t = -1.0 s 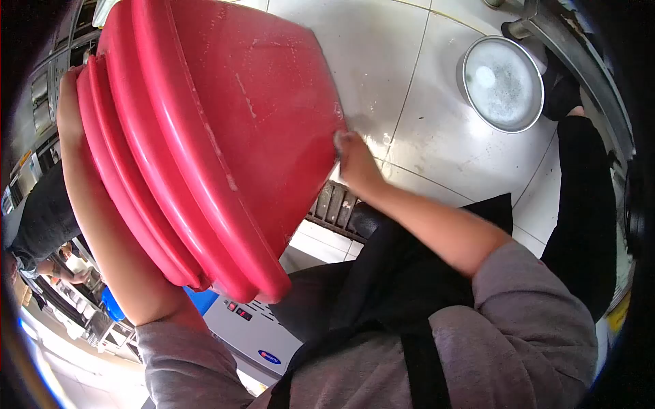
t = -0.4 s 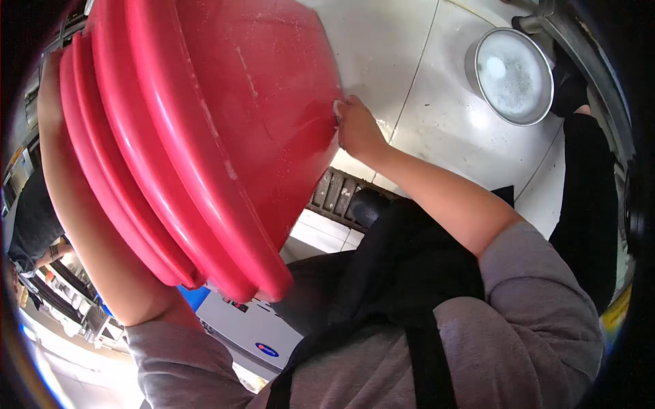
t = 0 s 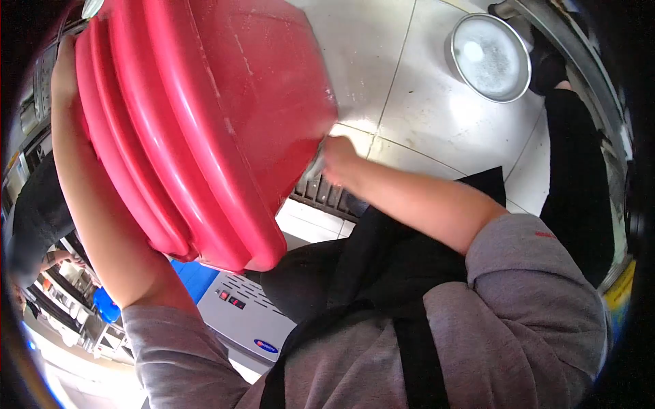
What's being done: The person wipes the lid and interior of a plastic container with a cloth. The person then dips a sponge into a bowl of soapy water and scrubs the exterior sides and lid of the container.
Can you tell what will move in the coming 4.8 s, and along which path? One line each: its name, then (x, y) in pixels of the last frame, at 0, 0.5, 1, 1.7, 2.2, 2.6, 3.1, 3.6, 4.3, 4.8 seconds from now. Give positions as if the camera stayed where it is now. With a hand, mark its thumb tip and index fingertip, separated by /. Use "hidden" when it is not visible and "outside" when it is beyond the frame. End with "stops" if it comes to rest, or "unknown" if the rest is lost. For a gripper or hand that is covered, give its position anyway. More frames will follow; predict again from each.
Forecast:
red plastic bin with lid: (205, 123) (216, 118) (231, 145) (223, 149) (220, 198) (259, 188) (248, 166) (245, 168) (211, 151) (201, 124)
gray-green scouring sponge: (318, 158) (330, 224) (263, 10) (402, 51) (484, 72) (496, 70) (504, 79) (497, 57) (264, 115) (242, 96)
left hand: (83, 31)/(100, 18) (84, 45)/(85, 42) (94, 67)/(99, 55) (89, 57)/(100, 50) (194, 193)/(96, 207) (217, 217)/(117, 227) (205, 205)/(111, 205) (218, 232)/(111, 209) (190, 233)/(114, 205) (195, 239)/(114, 204)
right hand: (322, 148)/(318, 149) (312, 191)/(291, 201) (274, 26)/outside (411, 47)/(408, 33) (493, 76)/(483, 65) (504, 78)/(496, 62) (511, 84)/(500, 72) (504, 63)/(497, 48) (267, 130)/(255, 106) (253, 131)/(232, 115)

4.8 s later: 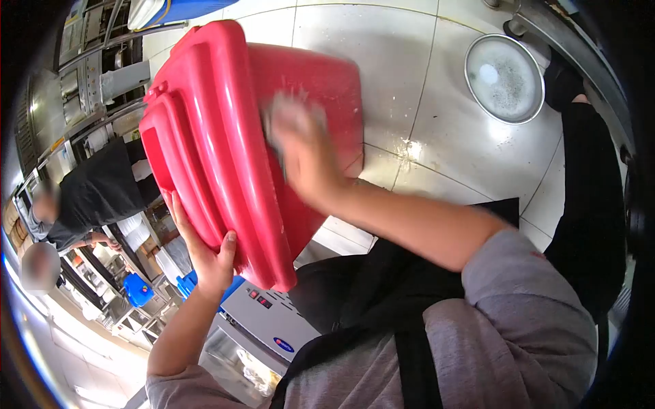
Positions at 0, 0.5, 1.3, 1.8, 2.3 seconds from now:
red plastic bin with lid: (246, 143) (253, 142) (248, 153) (235, 155) (201, 226)
gray-green scouring sponge: (276, 125) (295, 139) (365, 156) (350, 147) (361, 173)
left hand: (234, 228)/(172, 195) (236, 232)/(176, 197) (241, 234)/(176, 200) (247, 238)/(176, 202) (224, 237)/(160, 230)
right hand: (285, 151)/(269, 139) (316, 120)/(306, 106) (359, 137)/(360, 136) (347, 137)/(342, 127) (359, 159)/(354, 143)

